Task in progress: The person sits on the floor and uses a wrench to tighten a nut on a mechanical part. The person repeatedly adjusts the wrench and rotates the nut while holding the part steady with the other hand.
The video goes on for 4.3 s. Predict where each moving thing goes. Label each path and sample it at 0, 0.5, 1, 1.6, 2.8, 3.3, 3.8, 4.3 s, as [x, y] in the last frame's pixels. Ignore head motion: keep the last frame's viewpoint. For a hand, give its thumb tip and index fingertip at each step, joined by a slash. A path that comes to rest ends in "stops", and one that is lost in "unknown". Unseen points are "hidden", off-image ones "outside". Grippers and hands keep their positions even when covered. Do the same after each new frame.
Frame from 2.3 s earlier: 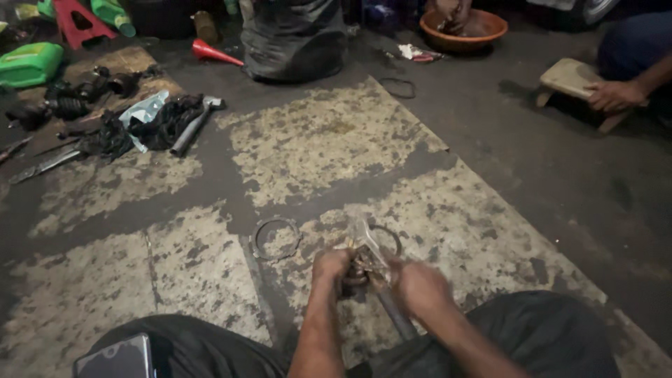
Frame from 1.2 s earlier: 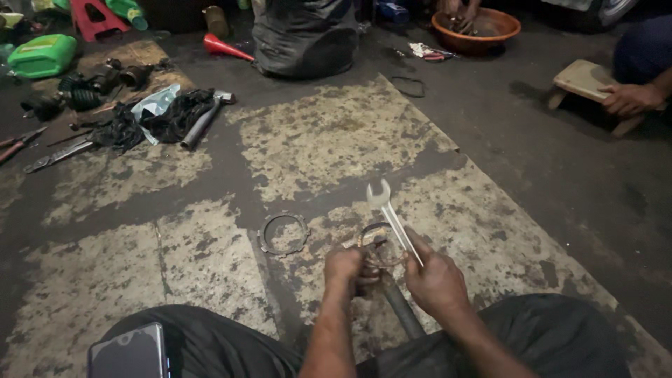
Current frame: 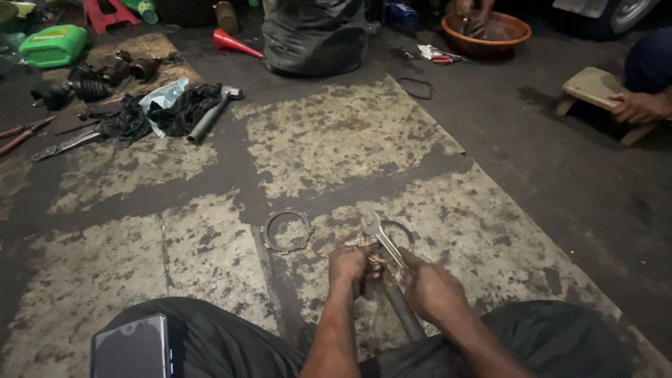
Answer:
silver open-ended wrench: [401, 262] [398, 262] [405, 240] [394, 259] [395, 261] [404, 239] [414, 227] [404, 249]
right hand: [408, 271]/[404, 245] [407, 273]/[403, 247] [413, 259]/[411, 234] [398, 264]/[397, 237] [402, 269]/[397, 248] [411, 262]/[409, 237] [415, 255]/[420, 227] [409, 264]/[407, 242]

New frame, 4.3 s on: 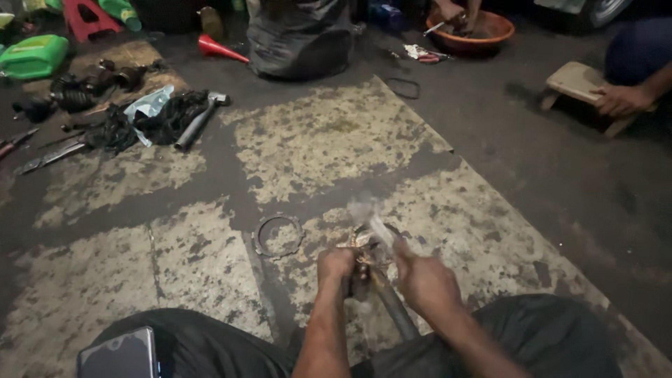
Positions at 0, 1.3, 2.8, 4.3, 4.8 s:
silver open-ended wrench: [395, 246] [393, 243] [395, 248] [395, 231] [399, 231]
right hand: [400, 261]/[398, 238] [399, 249]/[399, 231] [402, 255]/[400, 232] [403, 255]/[400, 233] [399, 253]/[401, 252]

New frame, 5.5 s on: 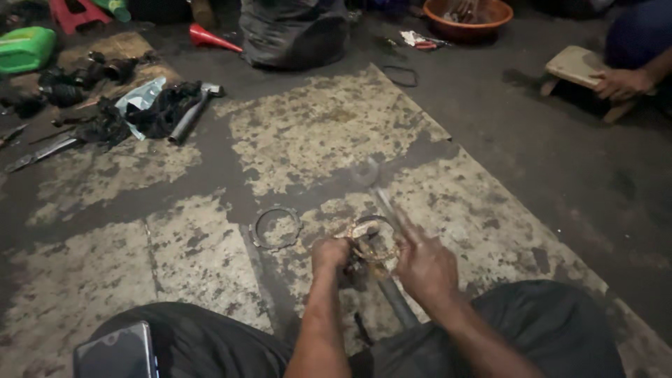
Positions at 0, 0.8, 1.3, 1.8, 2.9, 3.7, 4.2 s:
silver open-ended wrench: [395, 222] [386, 250] [395, 229] [417, 229] [412, 231] [390, 234] [423, 229]
copper-toned clutch plate ring: [373, 239] [369, 247] [370, 240] [369, 233] [374, 213] [354, 226] [370, 238]
left hand: [348, 242]/[344, 248] [349, 242]/[346, 251] [345, 240]/[339, 243] [348, 236]/[346, 246] [342, 214]/[335, 218] [332, 232]/[338, 244] [344, 235]/[353, 250]
right hand: [396, 244]/[392, 221] [393, 250]/[388, 228] [401, 243]/[400, 230] [418, 238]/[417, 226] [393, 196]/[397, 189] [380, 238]/[382, 243] [424, 229]/[413, 230]

